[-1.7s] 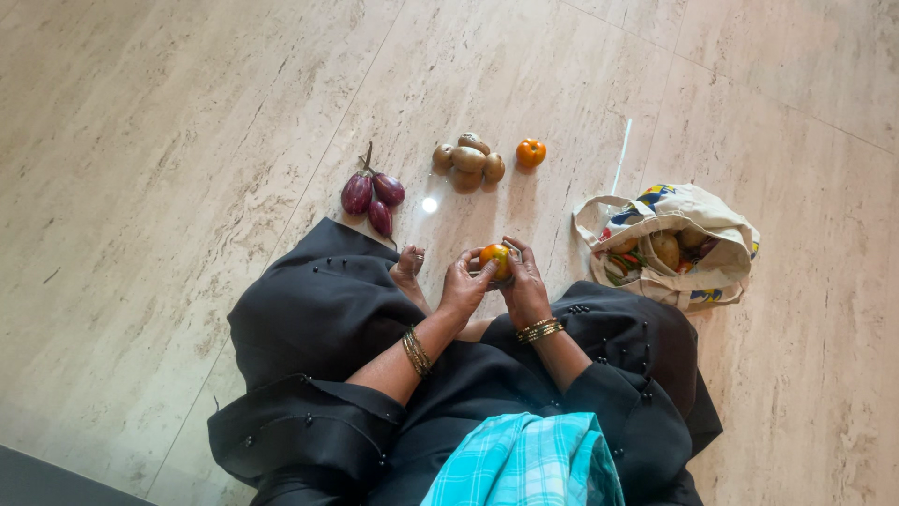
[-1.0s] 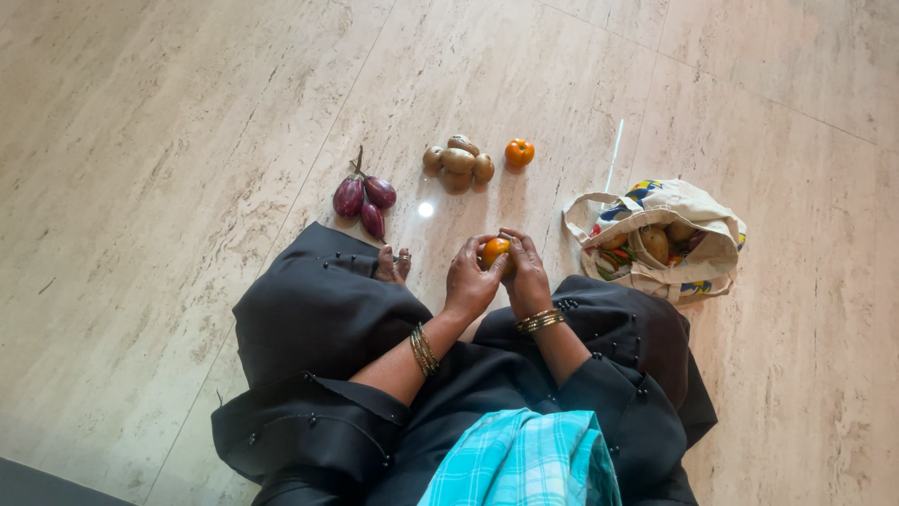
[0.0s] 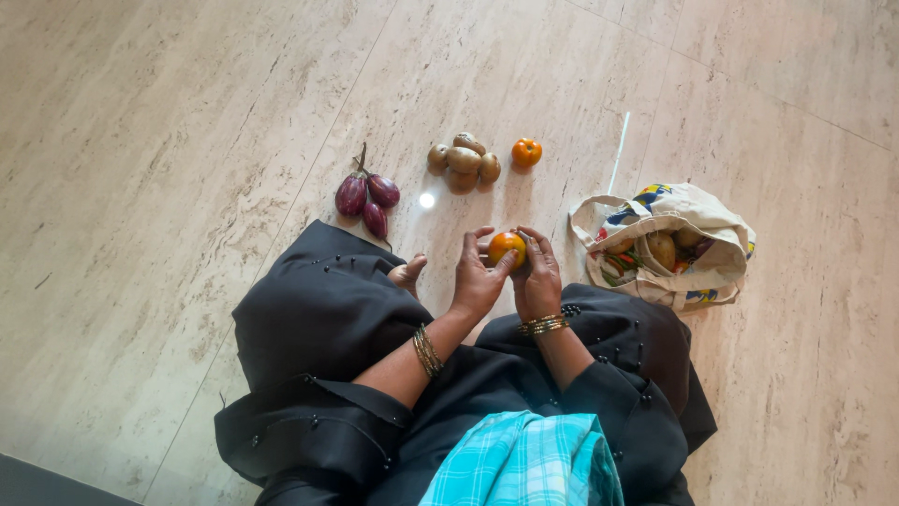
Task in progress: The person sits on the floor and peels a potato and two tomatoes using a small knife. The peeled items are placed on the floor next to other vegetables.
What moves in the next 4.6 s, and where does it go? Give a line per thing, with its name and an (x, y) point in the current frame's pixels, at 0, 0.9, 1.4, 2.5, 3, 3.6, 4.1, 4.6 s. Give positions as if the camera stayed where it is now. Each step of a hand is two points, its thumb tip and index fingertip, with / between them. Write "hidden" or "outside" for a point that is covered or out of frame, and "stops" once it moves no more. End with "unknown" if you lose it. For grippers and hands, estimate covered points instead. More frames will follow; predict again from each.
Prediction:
small red-orange tomato: (507, 250) (496, 230) (488, 238) (539, 191) (538, 169) (545, 161) stops
left hand: (514, 254)/(493, 232) (493, 237)/(486, 226) (489, 232)/(497, 240) (495, 239)/(492, 229) (499, 239)/(497, 229) (503, 245)/(501, 235) (508, 250)/(506, 241) (512, 256)/(508, 247)
right hand: (531, 243)/(521, 230) (515, 236)/(507, 220) (506, 238)/(492, 225) (525, 206)/(540, 185) (532, 191)/(550, 163) (606, 190)/(590, 175) (686, 267)/(685, 262) (658, 284)/(675, 266)

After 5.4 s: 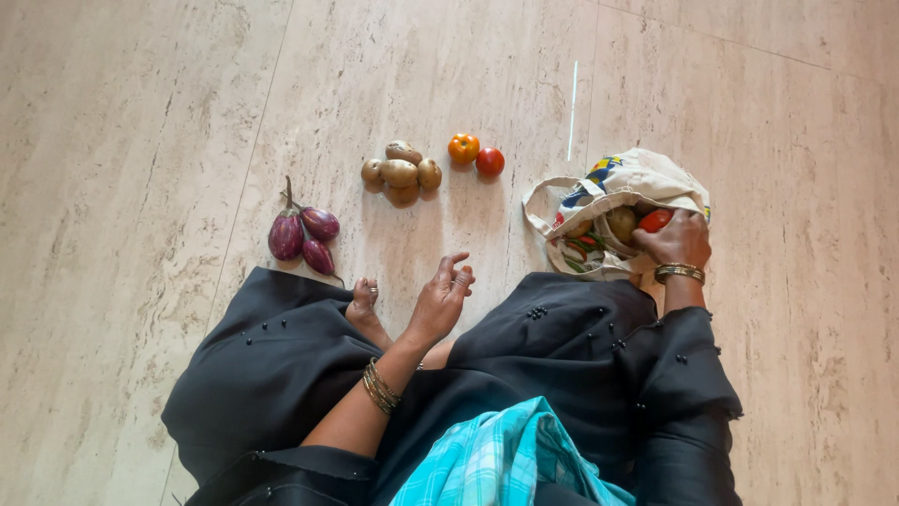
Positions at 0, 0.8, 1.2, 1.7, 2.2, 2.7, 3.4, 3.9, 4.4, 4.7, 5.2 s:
large red and yellow-green tomato: (656, 222) (466, 272) (453, 271) (440, 272) (447, 265) (449, 270) (455, 266) (456, 266) (459, 267) (447, 259) (454, 259)
small grey cloth: hidden hidden (477, 259) (454, 244) (458, 248) (460, 250) (472, 246) (472, 244) (471, 245) (460, 252) (475, 244)
left hand: (468, 268)/(467, 255) (472, 268)/(468, 251) (456, 255)/(457, 257) (438, 251)/(449, 254) (440, 250)/(446, 247) (453, 261)/(448, 249) (457, 261)/(450, 245) (459, 264)/(449, 245) (460, 265)/(446, 245) (464, 263)/(440, 237) (470, 270)/(447, 238)
right hand: (632, 234)/(671, 210) (465, 297)/(468, 248) (486, 257)/(473, 229) (458, 268)/(452, 249) (467, 262)/(451, 245) (472, 262)/(460, 242) (483, 256)/(469, 238) (479, 254)/(471, 236) (480, 254)/(474, 236) (474, 262)/(463, 250) (482, 250)/(471, 233)

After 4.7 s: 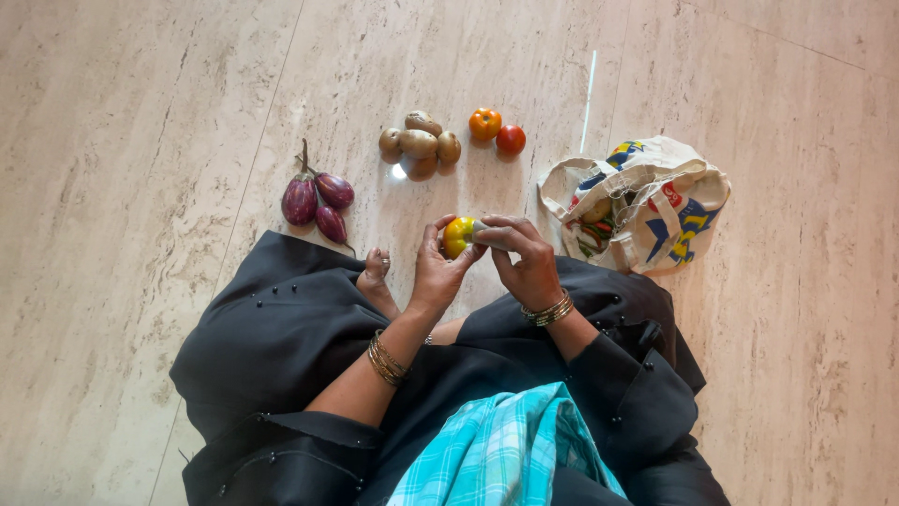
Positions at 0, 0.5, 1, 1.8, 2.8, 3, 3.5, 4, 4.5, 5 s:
small grey cloth: (480, 232) (495, 225) (493, 217) (484, 220) (477, 231) (489, 220) stops
right hand: (494, 242)/(484, 230) (501, 232)/(492, 213) (500, 232)/(490, 213) (493, 240)/(479, 219) (492, 246)/(477, 236) (497, 237)/(485, 222) stops

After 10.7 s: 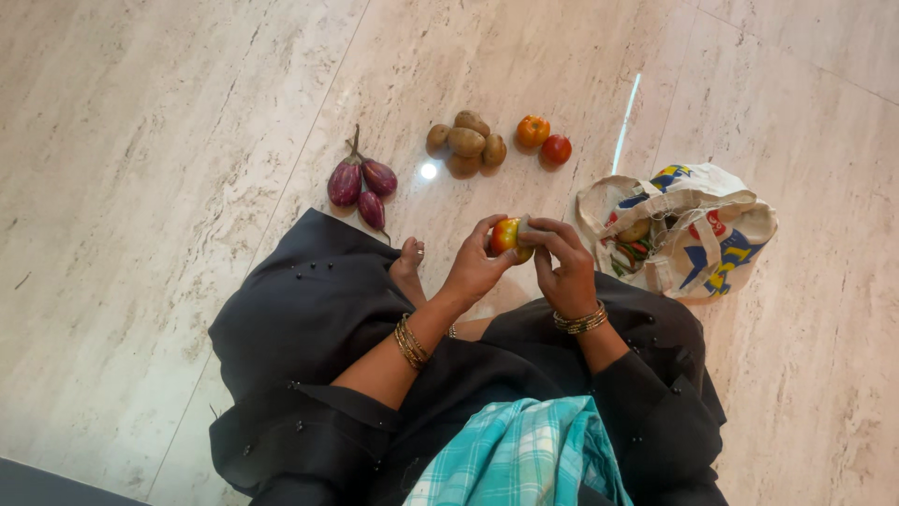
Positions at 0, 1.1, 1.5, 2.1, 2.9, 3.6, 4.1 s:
right hand: (539, 245)/(526, 232) (535, 242)/(522, 227) (535, 242)/(527, 223) (532, 242)/(523, 226) (520, 247)/(524, 219) (526, 240)/(521, 221) (532, 236)/(519, 220)

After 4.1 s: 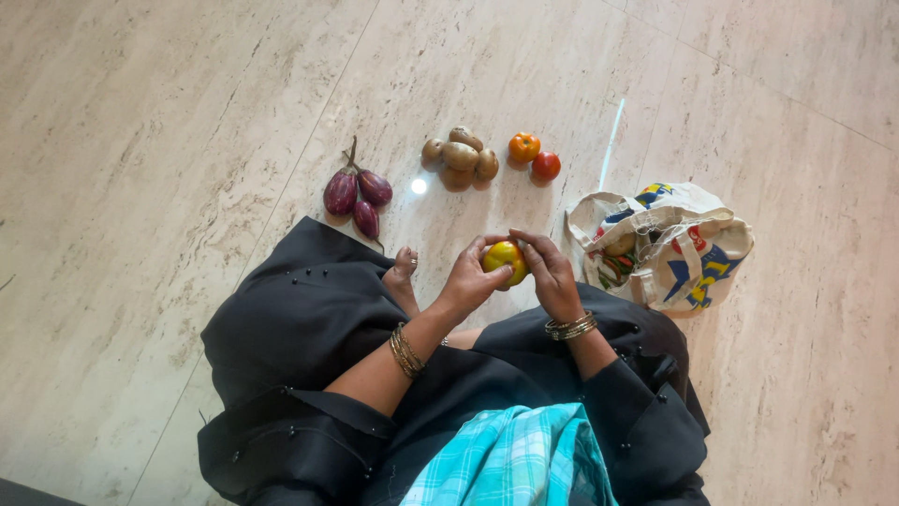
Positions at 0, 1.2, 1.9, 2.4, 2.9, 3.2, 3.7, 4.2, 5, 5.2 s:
large red and yellow-green tomato: (504, 263) (510, 263) (513, 262) (506, 267) (492, 255) (491, 260) (494, 260) (493, 259) (479, 249) (491, 261)
small grey cloth: hidden (524, 241) (526, 240) (518, 242) (510, 244) (504, 245) (507, 242) (506, 241) (498, 254) (500, 246)
left hand: (512, 265)/(504, 239) (512, 266)/(501, 237) (511, 265)/(507, 239) (511, 266)/(508, 239) (497, 242)/(498, 233) (489, 235)/(498, 243) (493, 238)/(501, 243) (490, 237)/(499, 242) (472, 233)/(486, 229) (482, 237)/(500, 240)
right hand: (525, 249)/(512, 233) (531, 246)/(518, 231) (530, 244)/(519, 231) (521, 253)/(508, 234) (521, 255)/(508, 228) (516, 257)/(503, 234) (518, 254)/(510, 236) (517, 255)/(510, 238) (509, 266)/(499, 251) (514, 263)/(501, 250)

